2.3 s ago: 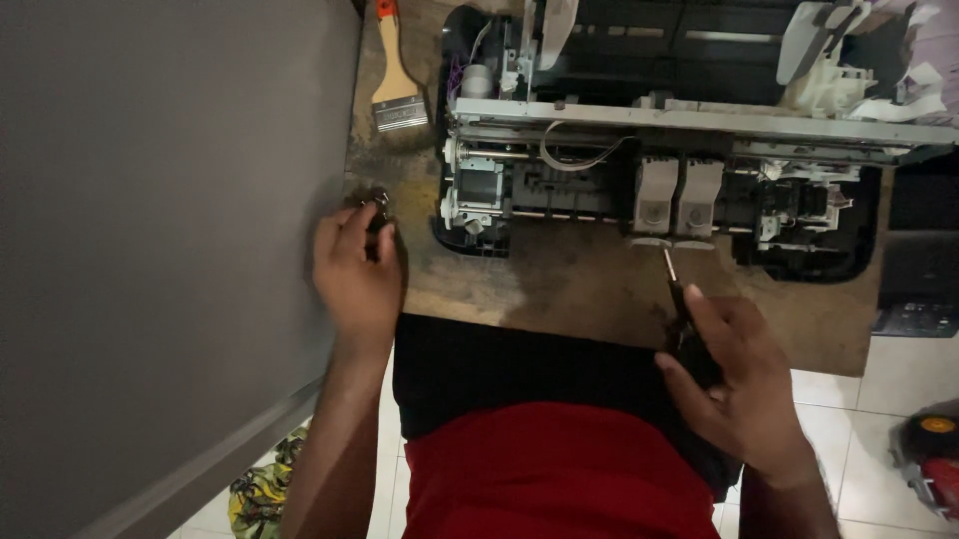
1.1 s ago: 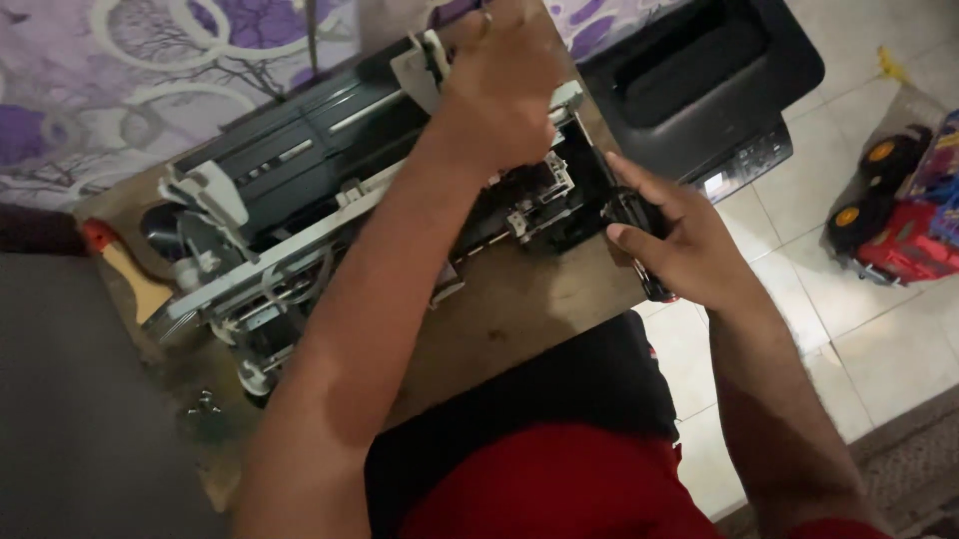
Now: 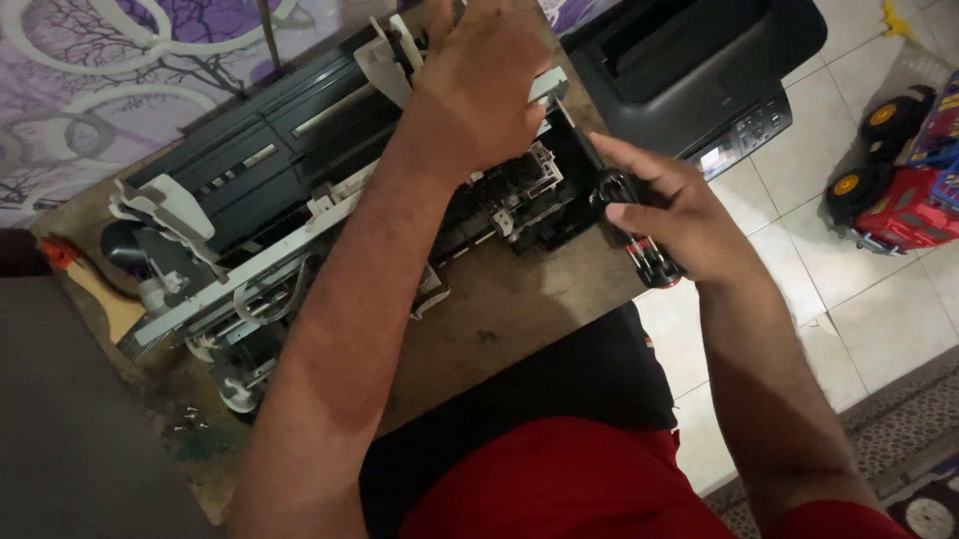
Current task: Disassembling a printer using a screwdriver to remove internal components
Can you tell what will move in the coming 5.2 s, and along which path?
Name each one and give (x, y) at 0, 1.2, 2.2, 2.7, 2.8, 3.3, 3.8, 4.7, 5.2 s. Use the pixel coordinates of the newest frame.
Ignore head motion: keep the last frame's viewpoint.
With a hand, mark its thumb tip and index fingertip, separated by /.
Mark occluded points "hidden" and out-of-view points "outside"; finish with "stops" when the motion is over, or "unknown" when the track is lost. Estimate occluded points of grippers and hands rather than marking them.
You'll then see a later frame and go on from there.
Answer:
black and red multi-bit screwdriver: (622, 210) (615, 181) (618, 188) (620, 183) (618, 184) (624, 182) (627, 184) (613, 187) (615, 189)
right hand: (607, 209)/(596, 139) (584, 208)/(637, 164) (622, 227)/(621, 141) (600, 226)/(638, 172) (576, 211)/(634, 163) (612, 219)/(638, 211) (603, 219)/(663, 135) (600, 214)/(637, 197) (599, 229)/(602, 163)

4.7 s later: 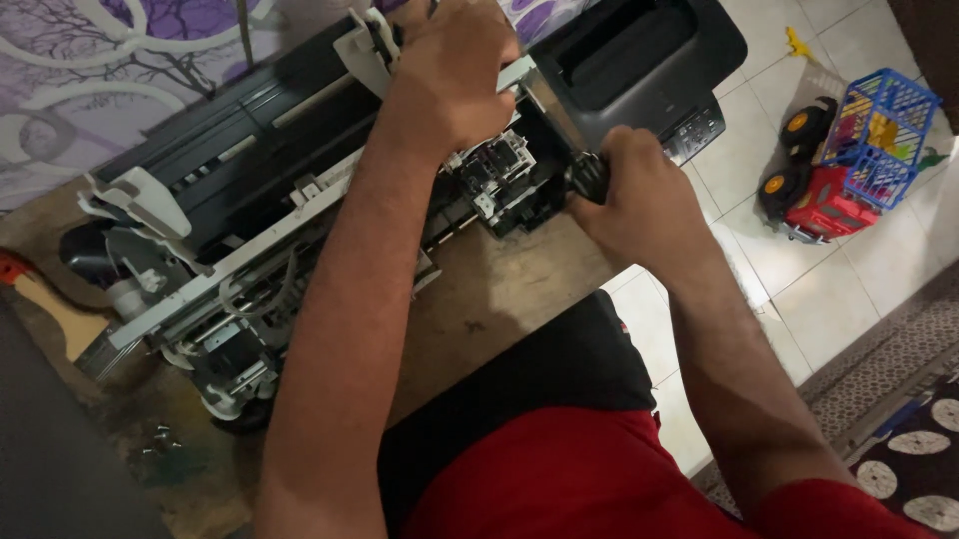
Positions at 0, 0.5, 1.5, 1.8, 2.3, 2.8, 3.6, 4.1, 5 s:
black and red multi-bit screwdriver: (587, 171) (591, 169) (608, 164) (608, 167) (600, 171) (608, 164) (607, 166) (604, 172) (615, 159)
left hand: (527, 90)/(522, 60) (523, 89)/(517, 56) (538, 84)/(538, 25) (578, 141)/(561, 118) (573, 103)/(562, 147) (565, 109)/(574, 120) (561, 91)/(569, 112) (552, 102)/(568, 94) (558, 97)/(571, 93)
right hand: (577, 196)/(609, 178) (579, 206)/(577, 147) (592, 195)/(599, 170) (590, 199)/(629, 153) (585, 215)/(620, 157) (622, 195)/(613, 164) (606, 212)/(610, 148) (624, 209)/(614, 142) (623, 188)/(615, 145)

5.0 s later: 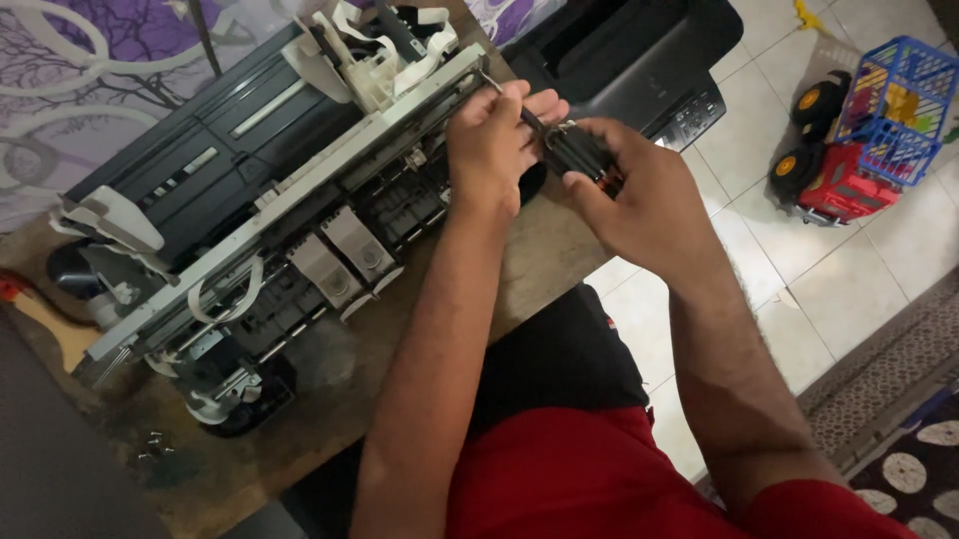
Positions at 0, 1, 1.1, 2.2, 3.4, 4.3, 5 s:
black and red multi-bit screwdriver: (572, 151) (564, 155) (564, 152) (573, 152) (548, 171) (553, 175) (528, 233)
small silver screw: (482, 75) (481, 74) (482, 73) (485, 76) (483, 73) (484, 70) (411, 169)
left hand: (514, 92)/(532, 87) (513, 115)/(487, 82) (521, 113)/(479, 82) (515, 95)/(500, 87) (499, 97)/(518, 95) (501, 102)/(507, 90) (450, 170)/(432, 140)
right hand: (574, 180)/(566, 137) (563, 196)/(545, 132) (570, 189)/(546, 130) (567, 198)/(565, 124) (549, 215)/(538, 137) (548, 215)/(547, 143) (546, 275)/(532, 202)

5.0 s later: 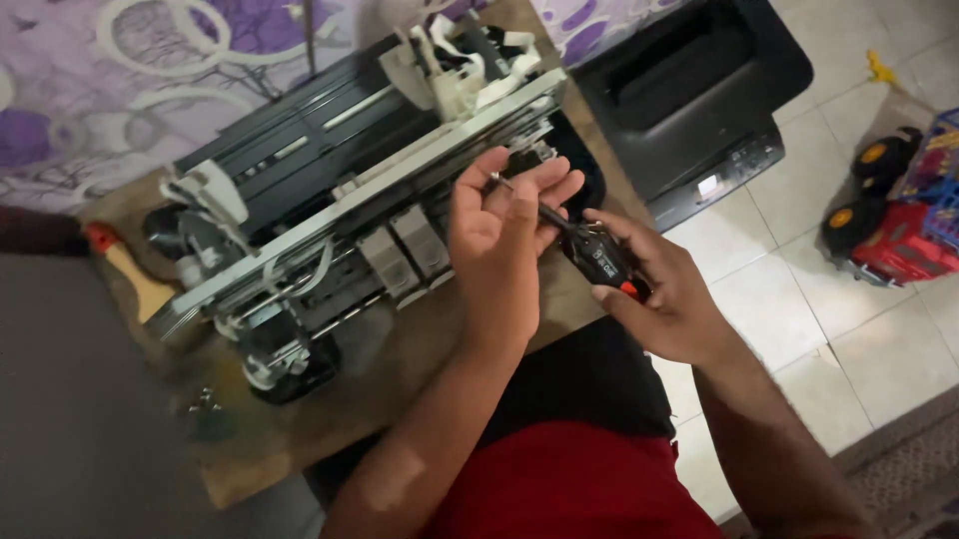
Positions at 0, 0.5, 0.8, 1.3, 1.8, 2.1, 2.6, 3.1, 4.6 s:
black and red multi-bit screwdriver: (590, 250) (393, 439) (461, 405) (438, 415) (412, 449) (438, 441) (464, 399) (512, 389) (512, 389)
left hand: (528, 182)/(509, 153) (418, 281)/(471, 276) (270, 474)/(283, 440) (228, 422)/(217, 414) (217, 418)/(197, 415) (186, 453)/(180, 438) (209, 443)/(199, 430) (206, 445)/(201, 428) (455, 324)/(465, 272)
right hand: (597, 293)/(593, 221) (548, 363)/(525, 296) (552, 387)/(511, 334) (537, 376)/(495, 327) (528, 375)/(488, 324) (544, 360)/(503, 316) (536, 320)/(515, 266) (467, 202)/(453, 173) (471, 178)/(478, 180)

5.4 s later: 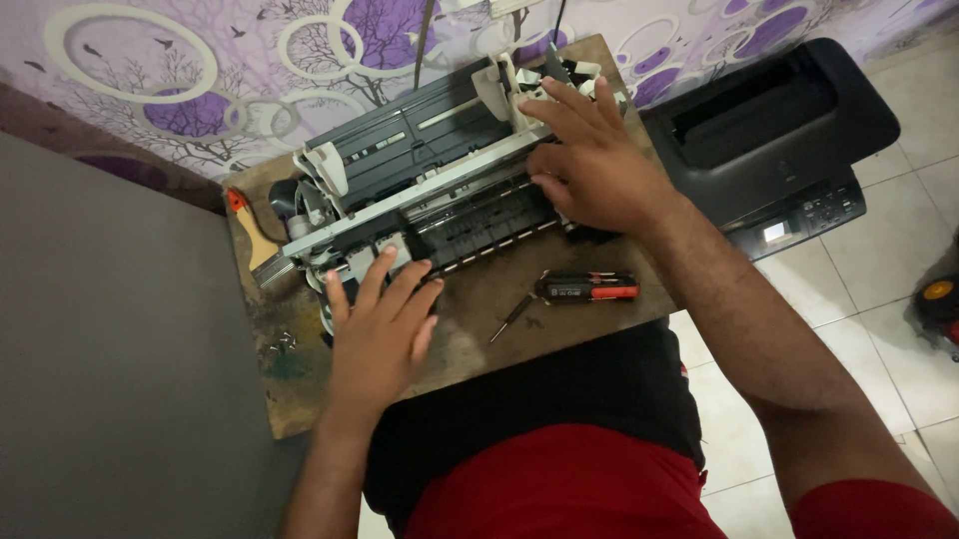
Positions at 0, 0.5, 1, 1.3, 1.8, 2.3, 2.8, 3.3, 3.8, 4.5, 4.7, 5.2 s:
black and red multi-bit screwdriver: (568, 287) (568, 287) (568, 287) (568, 287) (532, 288) (663, 323) (583, 292) (457, 278) (451, 287) stops
print carriage with two gray cartridge covers: (376, 264) (343, 280) (350, 286) stops
left hand: (430, 320)/(440, 289) (400, 328)/(409, 304) (384, 334)/(382, 309) (370, 324)/(357, 293) (413, 227)/(393, 173) (420, 218)/(411, 187) (354, 203)/(397, 176) (423, 220)/(410, 185) (408, 208)/(409, 184) (412, 207)/(411, 177) stops
right hand: (542, 178)/(544, 179) (544, 181)/(549, 187) (540, 290)/(550, 284) (542, 343)/(540, 321) (562, 289)/(533, 267) (697, 351)/(655, 317) (628, 314)/(591, 271) (490, 291)/(473, 259) (475, 283)/(458, 251) stops

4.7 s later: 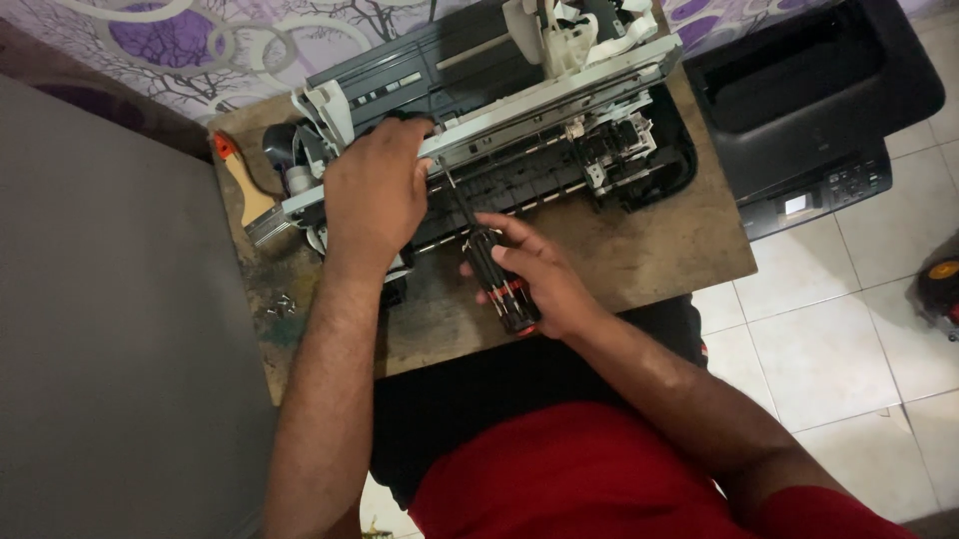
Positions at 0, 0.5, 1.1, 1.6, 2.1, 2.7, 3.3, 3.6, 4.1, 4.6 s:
black and red multi-bit screwdriver: (491, 264) (493, 264) (490, 265) (494, 264) (485, 269) (495, 239) (527, 243) (534, 250) (517, 255) (499, 267)
left hand: (429, 160)/(428, 123) (431, 158)/(428, 125) (430, 158)/(428, 126) (429, 161)/(427, 125) (429, 162)/(428, 130) (498, 251)/(459, 216) (482, 230)/(497, 216) (509, 254)/(502, 267) (474, 263)/(489, 256) (485, 266)/(493, 247)
right hand: (497, 256)/(477, 219) (498, 254)/(477, 218) (499, 255)/(479, 218) (510, 242)/(477, 218) (488, 254)/(472, 218) (489, 260)/(501, 193) (540, 283)/(522, 248) (514, 304)/(522, 223) (513, 315)/(515, 239) (521, 305)/(541, 239)

